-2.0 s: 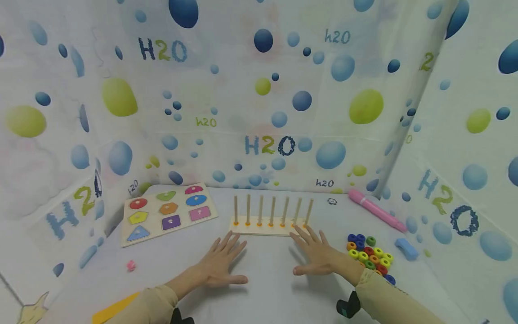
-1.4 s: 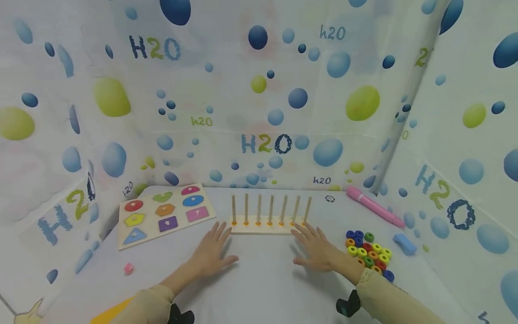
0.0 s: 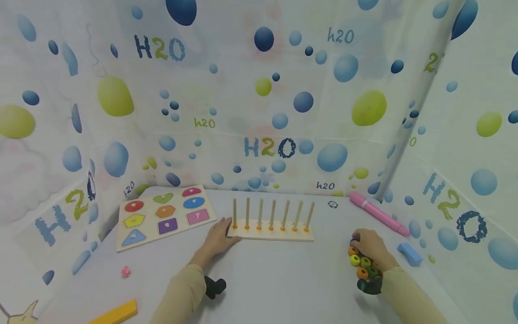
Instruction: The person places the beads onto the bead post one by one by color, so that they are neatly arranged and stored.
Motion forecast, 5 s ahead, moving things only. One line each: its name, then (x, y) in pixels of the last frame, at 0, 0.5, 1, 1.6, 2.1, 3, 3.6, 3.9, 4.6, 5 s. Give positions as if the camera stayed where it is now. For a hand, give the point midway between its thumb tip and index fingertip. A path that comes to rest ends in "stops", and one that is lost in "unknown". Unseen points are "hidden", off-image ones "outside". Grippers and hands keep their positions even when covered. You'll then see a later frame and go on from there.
blue wooden bead: (355, 238) (346, 202) (281, 181) (237, 195) (234, 201) (234, 223) stops
blue wooden bead: (363, 242) (363, 242) (363, 242) (363, 242) (363, 242) (363, 242) (363, 241) (363, 240) (339, 206) (288, 182)
right hand: (346, 241) (331, 202) (274, 179) (229, 192) (227, 193) (339, 209) (359, 240) (357, 239) (335, 203) (284, 181)

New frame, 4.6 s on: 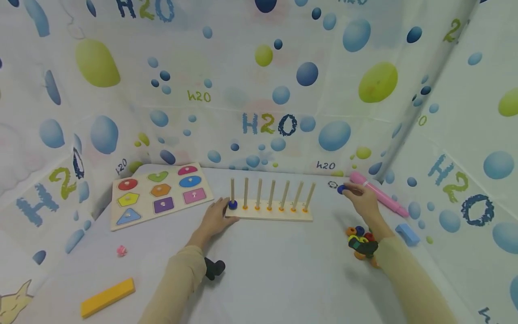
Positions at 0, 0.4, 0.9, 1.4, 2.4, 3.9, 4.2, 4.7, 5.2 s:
blue wooden bead: (342, 189) (289, 164) (235, 176) (233, 200) stops
blue wooden bead: (359, 230) (359, 230) (359, 230) (359, 230) (359, 230) (345, 202) (329, 179) (279, 168) (235, 176)
right hand: (337, 186) (285, 163) (230, 173) (228, 172) (336, 184) (338, 197) (322, 174) (273, 163) (228, 170)

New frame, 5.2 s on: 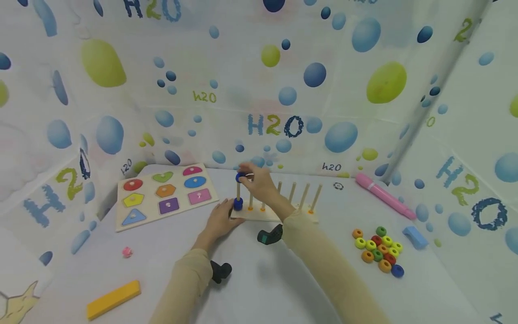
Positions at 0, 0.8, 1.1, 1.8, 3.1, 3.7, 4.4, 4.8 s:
blue wooden bead: (240, 177) (238, 196) stops
blue wooden bead: (397, 271) (397, 271) (397, 271) hidden (398, 267) (390, 244) (318, 192) (273, 177)
right hand: (234, 171) (232, 173) (248, 170) (327, 187) (391, 262) (381, 240) (311, 190) (267, 175)

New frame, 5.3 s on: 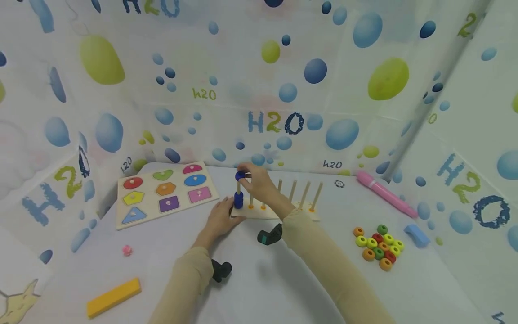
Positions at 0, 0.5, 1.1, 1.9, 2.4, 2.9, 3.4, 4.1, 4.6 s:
blue wooden bead: (240, 176) (238, 190) stops
orange wooden bead: (359, 231) (359, 231) (359, 231) (357, 230) (357, 229) (350, 215) (329, 173) (261, 172) (253, 175)
right hand: (233, 172) (236, 171) (281, 182) (340, 211) (346, 224) (342, 208) (322, 170) (254, 168) (245, 168)

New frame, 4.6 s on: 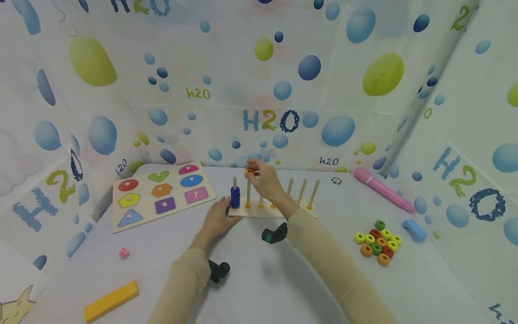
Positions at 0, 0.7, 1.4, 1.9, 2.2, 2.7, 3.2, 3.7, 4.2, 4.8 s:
orange wooden bead: (249, 174) (248, 205) stops
orange wooden bead: (366, 250) (366, 250) (366, 250) (366, 251) (366, 250) (346, 227) (293, 191) (256, 174) (249, 177) (248, 199)
right hand: (240, 168) (258, 169) (323, 209) (356, 240) (358, 248) (338, 224) (286, 189) (250, 172) (243, 171) (257, 177)

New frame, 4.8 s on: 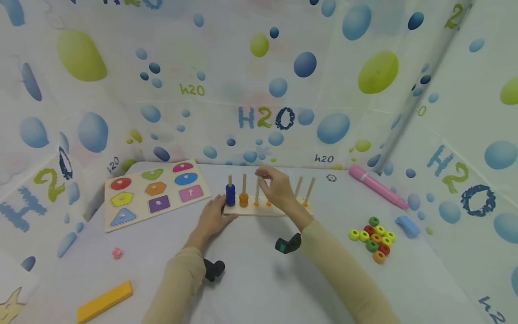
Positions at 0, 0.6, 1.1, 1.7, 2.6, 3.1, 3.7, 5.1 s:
orange wooden bead: (376, 238) (376, 238) (375, 238) (375, 239) (376, 233) (355, 206) (303, 175) (244, 193)
right hand: (252, 175) (291, 201) (345, 221) (366, 233) (368, 227) (348, 201) (297, 170) (245, 169)

